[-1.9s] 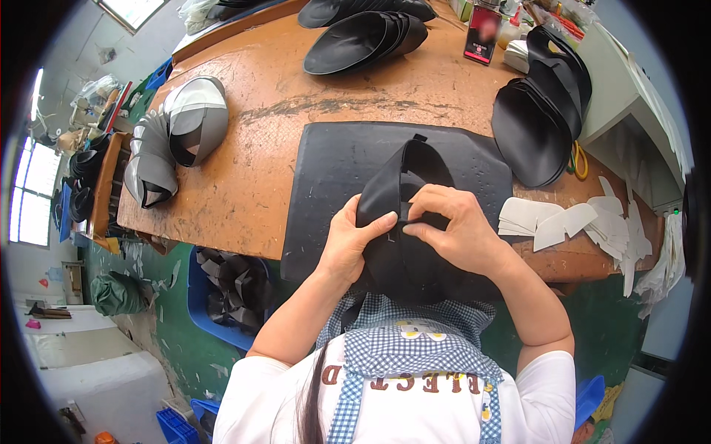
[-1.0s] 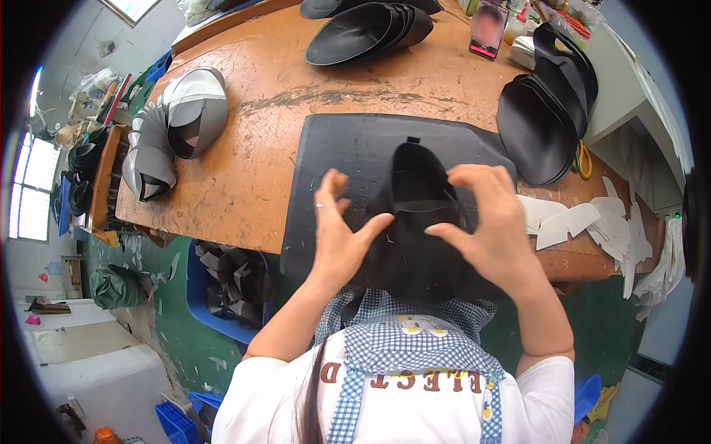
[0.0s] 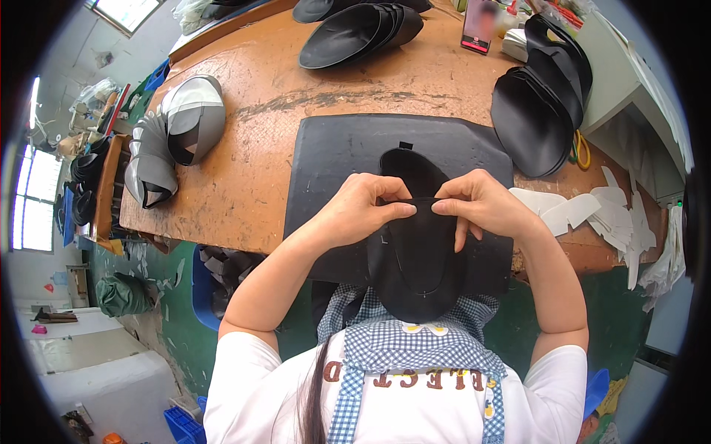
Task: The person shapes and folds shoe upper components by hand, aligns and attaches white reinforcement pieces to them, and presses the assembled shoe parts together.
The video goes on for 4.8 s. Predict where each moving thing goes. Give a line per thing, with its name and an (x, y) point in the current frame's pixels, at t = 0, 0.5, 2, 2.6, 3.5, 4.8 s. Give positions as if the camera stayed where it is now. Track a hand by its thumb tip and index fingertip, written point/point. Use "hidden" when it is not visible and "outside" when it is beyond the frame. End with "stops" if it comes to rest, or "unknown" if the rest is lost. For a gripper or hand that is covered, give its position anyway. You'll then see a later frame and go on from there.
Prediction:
black shoe upper: (416, 233) (409, 184) (336, 43) stops
gray and black upper with white toe: (150, 175) (150, 175) (150, 175) (150, 175) (150, 175) (154, 143)
gray upper with white toe: (196, 120) (196, 120) (196, 120) (188, 118) (299, 150) (299, 150)
gray upper with white toe: hidden hidden hidden hidden (201, 99) (228, 167)
stack of gray and white uppers: (176, 103) (176, 103) (176, 103) (176, 103) (177, 113) (233, 82)
left hand: (411, 213)/(403, 207) (383, 181)/(363, 140) (353, 64)/(363, 49) (230, 128)/(204, 118) (227, 116)/(221, 107) (161, 174)/(151, 164)
right hand: (436, 211)/(440, 217) (441, 194)/(431, 185) (439, 197)/(434, 189) (446, 193)/(440, 186) (447, 194)/(441, 187) (441, 193)/(434, 186)

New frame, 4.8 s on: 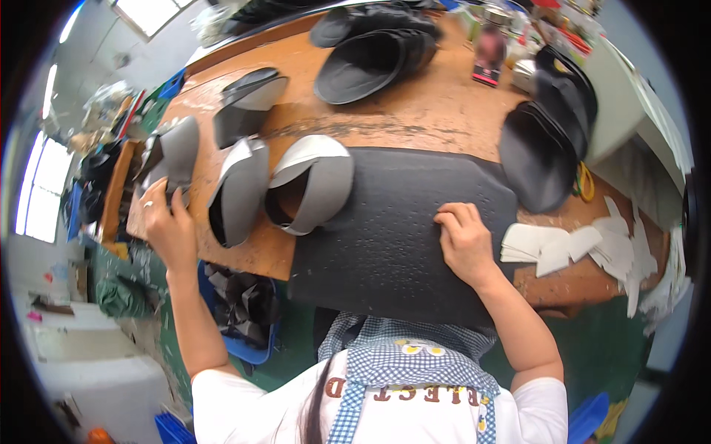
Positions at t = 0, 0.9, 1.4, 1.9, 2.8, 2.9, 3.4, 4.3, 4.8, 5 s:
gray and black upper with white toe: (170, 155) (446, 172) (447, 177) (447, 177) (447, 177) (447, 177) (447, 177) (447, 177) (447, 172) (464, 159)
white reinforcement piece: (569, 249) (572, 250) (586, 256) (632, 159) hidden hidden hidden hidden hidden hidden
white reinforcement piece: hidden hidden hidden hidden hidden hidden hidden (500, 273) (514, 251) (515, 222)
left hand: (177, 190)/(168, 179) (469, 238)/(488, 212) (504, 263)/(518, 247) (511, 235)/(511, 224) (510, 243)/(514, 238) (512, 242)/(516, 236) (512, 242)/(515, 237) (513, 252)/(512, 223) (463, 219)/(458, 208) (462, 194)/(459, 190)
right hand: (448, 228)/(442, 221) (534, 276)/(543, 267) (574, 276)/(576, 273) (636, 190)/(635, 186) (635, 176)/(635, 180) (632, 176)/(631, 181) (633, 175)/(635, 179) (491, 289)/(482, 270) (504, 258)/(508, 229) (496, 235)/(512, 206)

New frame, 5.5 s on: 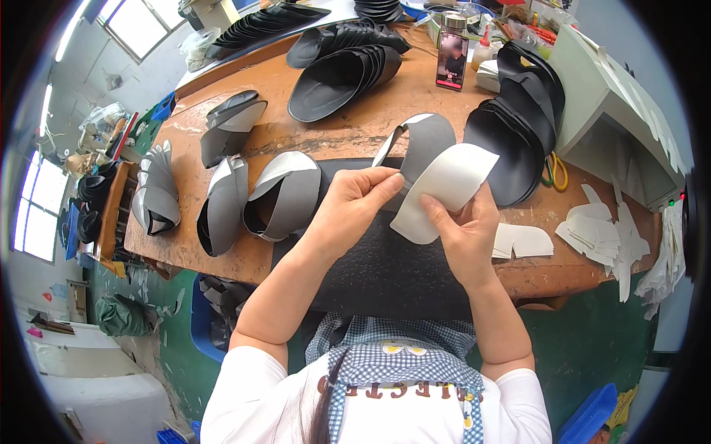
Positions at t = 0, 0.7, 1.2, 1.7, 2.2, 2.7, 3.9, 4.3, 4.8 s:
gray and black upper with white toe: (412, 159) (402, 157) (394, 162) (390, 161) (396, 169) (402, 177) (401, 198) (372, 177) (402, 169)
white reinforcement piece: (443, 191) (424, 184) (404, 186) (400, 188) (402, 203) (401, 207) (404, 231) (414, 224) (384, 208)
right hand: (426, 198)/(441, 171) (420, 186)/(434, 153) (419, 146)/(433, 120) (409, 149)/(423, 120) (421, 154)/(427, 140) (403, 190)/(438, 150) (438, 191)/(428, 198) (401, 240)/(397, 203) (406, 234)/(413, 214)

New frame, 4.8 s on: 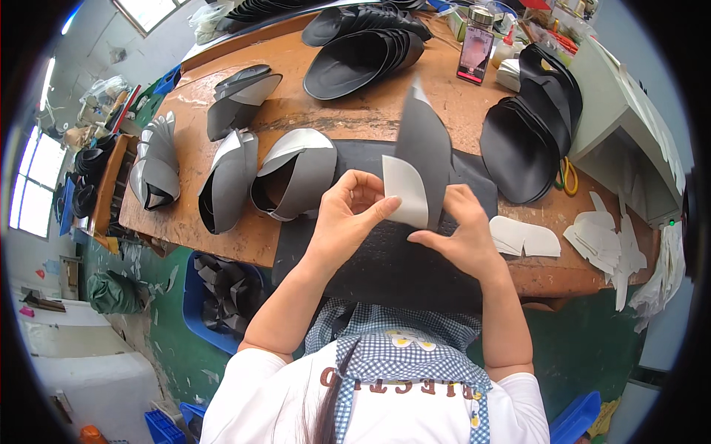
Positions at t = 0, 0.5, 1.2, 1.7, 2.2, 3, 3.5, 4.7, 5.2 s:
gray and black upper with white toe: (424, 155) (429, 154) (431, 150) (423, 152) (404, 178) (407, 161) (396, 170) (396, 161) (413, 149)
white reinforcement piece: (405, 193) (452, 238) (428, 180) (424, 180) (421, 212) (429, 179) (426, 185) (457, 178) (426, 170)
left hand: (397, 202)/(385, 189) (430, 232)/(430, 223) (426, 166)/(416, 160) (432, 185)/(400, 149) (408, 162)/(415, 188) (431, 187)/(434, 178) (429, 212)/(432, 196) (444, 216)/(443, 205) (434, 204)/(431, 188)
right hand: (425, 222)/(433, 202) (436, 157)/(421, 170) (419, 219)/(423, 201) (424, 214)/(423, 200) (439, 227)/(436, 221) (453, 180)/(446, 190) (455, 178)/(443, 185) (487, 155)/(460, 164) (439, 199)/(437, 190)

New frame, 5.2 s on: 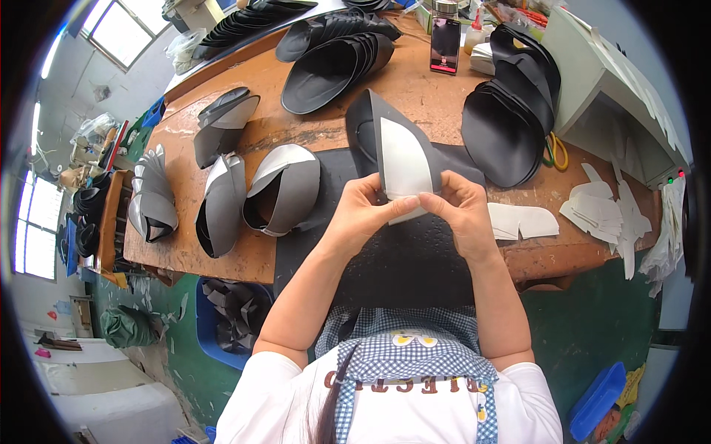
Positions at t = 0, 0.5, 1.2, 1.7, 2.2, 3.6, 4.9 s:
gray and black upper with white toe: (391, 150) (396, 160) (393, 164) (432, 213) (412, 215) (389, 159) (389, 159)
white reinforcement piece: (405, 169) (414, 180) (422, 182) (469, 168) (470, 257) hidden hidden
stack of white reinforcement pieces: (521, 222) (521, 222) (521, 222) (521, 222) (521, 222) (521, 222) (543, 235)
black shoe lining piece: (502, 137) (502, 137) (502, 137) (502, 137) (502, 137) (506, 136) (455, 254)
left hand: (417, 201)/(414, 185) (423, 214)/(420, 198) (410, 203)/(407, 196) (431, 226)/(426, 189) (368, 156)/(358, 155) (421, 240)/(437, 222) (420, 261)/(432, 249)
right hand: (423, 195)/(420, 187) (429, 212)/(425, 202) (435, 199)/(436, 197) (477, 191)/(471, 177) (486, 191)/(469, 207) (527, 157)/(525, 153) (562, 243)/(565, 241)

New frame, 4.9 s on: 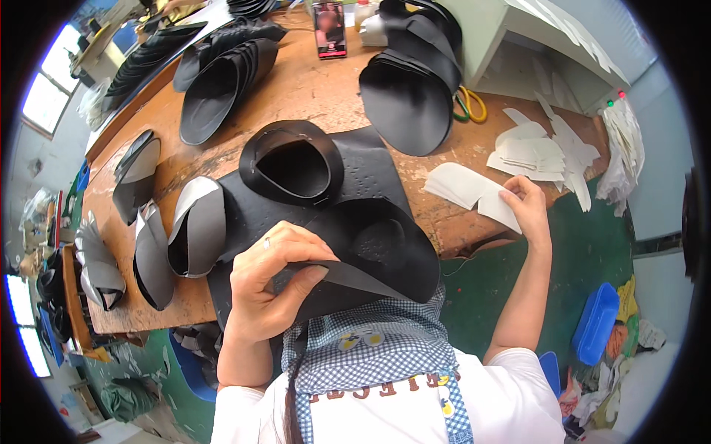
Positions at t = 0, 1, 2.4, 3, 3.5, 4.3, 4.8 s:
gray and black upper with white toe: (291, 162) (291, 162) (291, 162) (288, 142) (316, 192) (318, 194) (316, 187)
black shoe lining piece: (361, 253) (341, 159) (370, 180) (377, 213) (319, 204) (300, 213) (296, 207)
left hand: (324, 272)/(328, 259) (269, 70)/(273, 59) (318, 205)/(323, 210) (263, 169)/(264, 153) (308, 249)/(304, 234) (304, 245)/(301, 223) (293, 245)/(288, 225)
right hand: (498, 196)/(501, 193) (414, 250)/(405, 233) (369, 228)/(370, 218) (366, 193)/(365, 183) (339, 212)/(319, 194) (344, 225)/(324, 211) (338, 222)/(340, 184)

